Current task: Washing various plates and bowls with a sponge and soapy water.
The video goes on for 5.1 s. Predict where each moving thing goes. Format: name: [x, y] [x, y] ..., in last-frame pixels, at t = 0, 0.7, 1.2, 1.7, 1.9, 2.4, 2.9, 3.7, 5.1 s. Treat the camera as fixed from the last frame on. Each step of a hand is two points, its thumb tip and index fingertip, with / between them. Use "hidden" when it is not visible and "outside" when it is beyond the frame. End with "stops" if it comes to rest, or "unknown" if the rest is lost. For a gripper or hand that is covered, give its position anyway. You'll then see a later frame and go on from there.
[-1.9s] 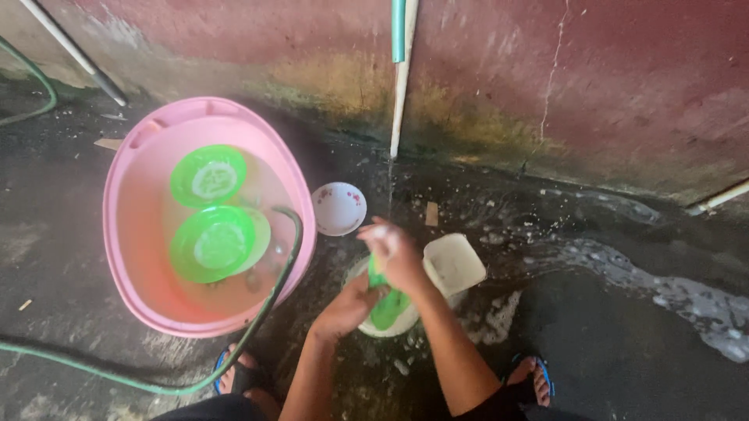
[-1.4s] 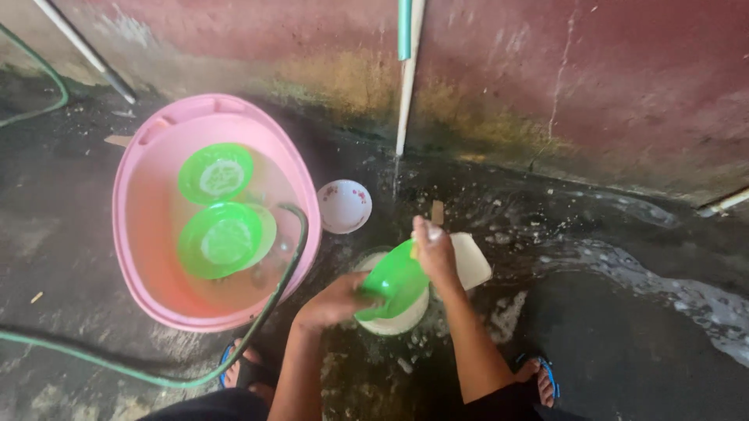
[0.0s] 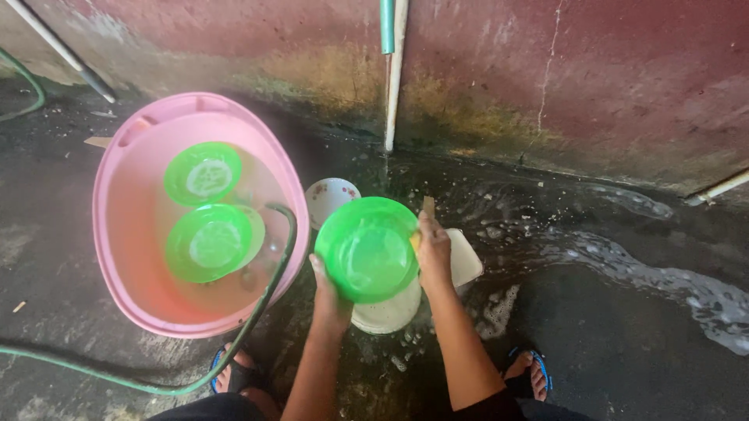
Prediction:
green plastic plate: [367, 249] [367, 260] [363, 273] [368, 267] [387, 271] [387, 272] [357, 259] [370, 247] [244, 230]
yellow sponge: [417, 241] [448, 251] [439, 243] [426, 232] [382, 241] [387, 239] [406, 239] hidden [420, 272]
left hand: [316, 256]/[348, 241] [329, 281]/[343, 275] [327, 285]/[341, 271] [326, 271]/[342, 258] [342, 271]/[356, 256] [337, 264]/[347, 256] [323, 264]/[326, 256] [355, 261]/[357, 262] [356, 300]/[352, 309]
right hand: [423, 217]/[413, 223] [446, 256]/[453, 250] [435, 271]/[439, 271] [429, 237]/[428, 218] [384, 251]/[388, 246] [388, 246]/[394, 235] [399, 250]/[401, 233] [404, 243]/[394, 239] [426, 254]/[424, 252]

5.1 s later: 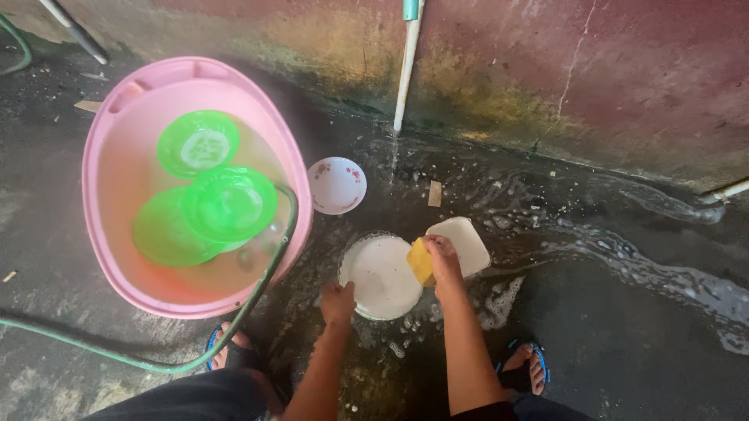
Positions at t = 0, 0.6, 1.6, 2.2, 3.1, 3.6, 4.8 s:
yellow sponge: [420, 260] [412, 266] [388, 235] [366, 230] [436, 226] [441, 228] [391, 205]
clear glass plate: [382, 276] [376, 277] [370, 266] [380, 257] [393, 264] [386, 244] [381, 261]
left hand: [352, 285]/[348, 293] [343, 274]/[338, 277] [335, 252]/[344, 250] [327, 247]/[346, 248] [378, 267]/[379, 264] [332, 240]/[362, 228] [362, 239]/[378, 254]
right hand: [428, 242]/[425, 239] [413, 245]/[412, 244] [389, 250]/[396, 229] [380, 241]/[375, 210] [447, 221]/[417, 205] [438, 229]/[434, 229] [392, 215]/[384, 198]

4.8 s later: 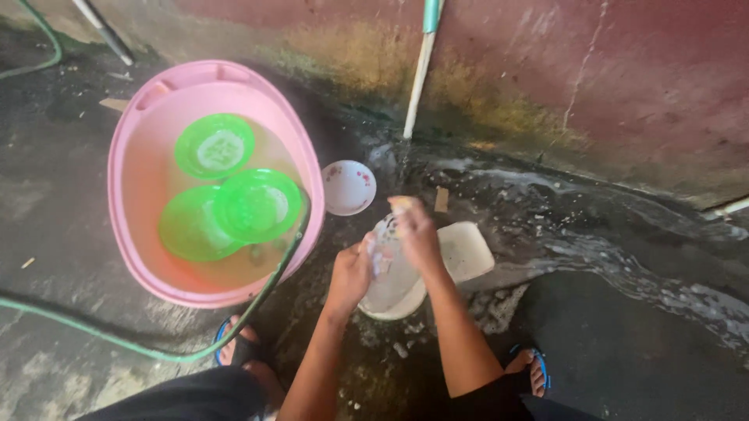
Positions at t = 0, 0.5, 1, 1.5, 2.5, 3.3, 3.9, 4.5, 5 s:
yellow sponge: [400, 207] [427, 224] [403, 229] [422, 210] [397, 224] [421, 251] [440, 246] [441, 252] [455, 242]
clear glass plate: [391, 255] [393, 280] [367, 247] [386, 243] [387, 253] [270, 234] [259, 182] stops
left hand: [372, 237]/[387, 252] [371, 248]/[377, 259] [325, 233]/[342, 236] [351, 235]/[371, 249] [358, 237]/[367, 221] [242, 246]/[248, 235] [340, 243]/[344, 240] [359, 293]/[334, 282] [357, 278]/[357, 278]
right hand: [401, 216]/[393, 200] [420, 218]/[423, 234] [399, 231]/[399, 213] [411, 208]/[413, 219] [393, 228]/[390, 202] [418, 245]/[417, 233] [434, 236]/[449, 230] [443, 259]/[450, 253] [452, 245]/[467, 241]

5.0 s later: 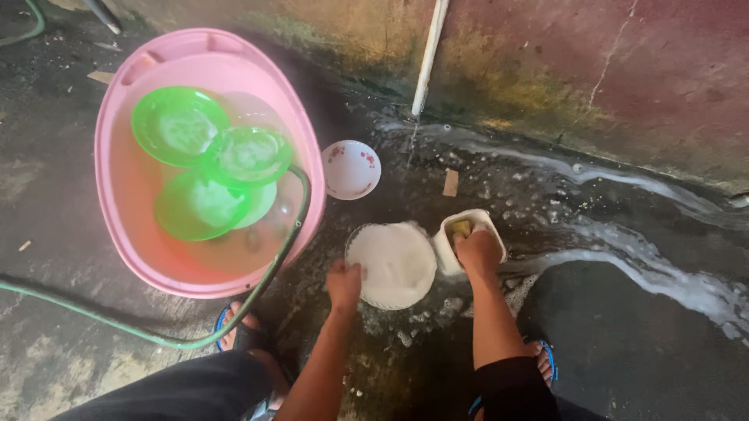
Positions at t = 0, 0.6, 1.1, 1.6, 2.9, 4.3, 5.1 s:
yellow sponge: [461, 230] [400, 214] [397, 229] [397, 245] [451, 212] [428, 217] [419, 222]
clear glass plate: [390, 265] [385, 247] [375, 235] [373, 235] [409, 248] [398, 242] [376, 243]
left hand: [357, 266]/[357, 265] [349, 241]/[348, 229] [327, 228]/[339, 224] [319, 228]/[337, 225] [360, 248]/[375, 238] [369, 229]/[381, 234] [323, 219]/[344, 225]
right hand: [458, 234]/[473, 229] [396, 225]/[414, 207] [402, 244]/[396, 234] [395, 257]/[393, 251] [462, 206]/[448, 201] [443, 198]/[427, 209] [416, 215]/[410, 206]

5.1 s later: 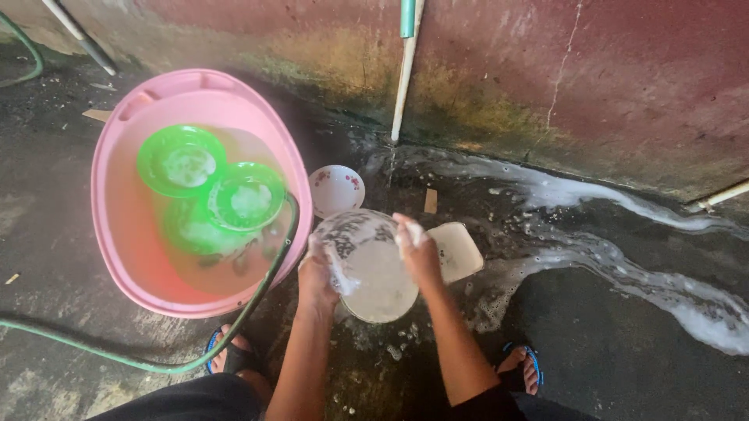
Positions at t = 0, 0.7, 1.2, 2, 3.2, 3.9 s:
yellow sponge: [405, 234] [366, 239] [425, 219] [394, 227] [377, 232] [403, 214]
clear glass plate: [364, 253] [371, 252] [378, 246] [378, 246] [381, 246] [390, 244]
left hand: [314, 235]/[334, 240] [333, 239]/[351, 240] [325, 240]/[350, 248] [352, 244]/[350, 223] [344, 243]/[346, 223] [363, 244]/[365, 222]
right hand: [401, 227]/[396, 219] [362, 248]/[370, 217] [414, 208]/[413, 217] [392, 227]/[399, 199] [378, 239]/[376, 230] [405, 216]/[413, 204]

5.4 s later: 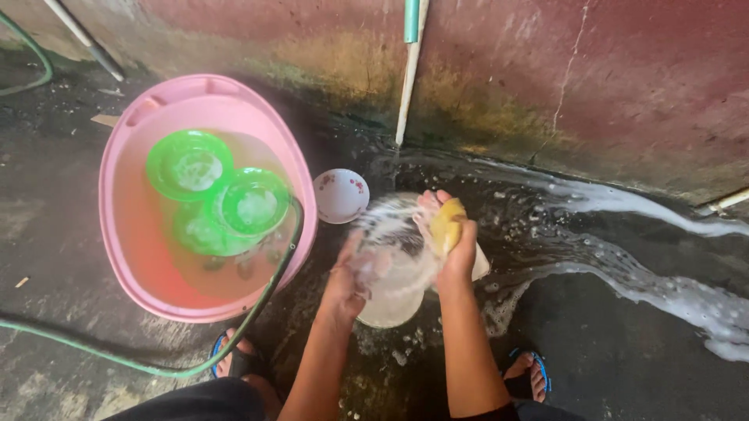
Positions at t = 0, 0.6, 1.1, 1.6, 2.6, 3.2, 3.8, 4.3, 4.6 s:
yellow sponge: [446, 225] [396, 235] [353, 243] [412, 240] [456, 245] hidden hidden [454, 242] [433, 223]
clear glass plate: [396, 242] [393, 239] [378, 243] [359, 221] hidden hidden hidden hidden hidden
clear glass plate: [387, 291] [387, 291] [387, 291] [387, 291] [387, 291] [380, 286] [382, 284] [377, 284] [374, 276]
left hand: [363, 257]/[357, 232] [328, 241]/[361, 232] [332, 235]/[357, 234] [356, 242]/[354, 235] [326, 242]/[327, 232] [358, 302]/[331, 292] [357, 292]/[325, 277] [354, 292]/[331, 278] [339, 271]/[329, 257]
right hand: [453, 210]/[439, 191] [448, 220]/[435, 219] [352, 237]/[352, 217] [417, 226]/[421, 219] [458, 230]/[466, 230] [437, 254]/[440, 252] [445, 258]/[450, 254] [457, 245]/[464, 236] [439, 230]/[451, 219]

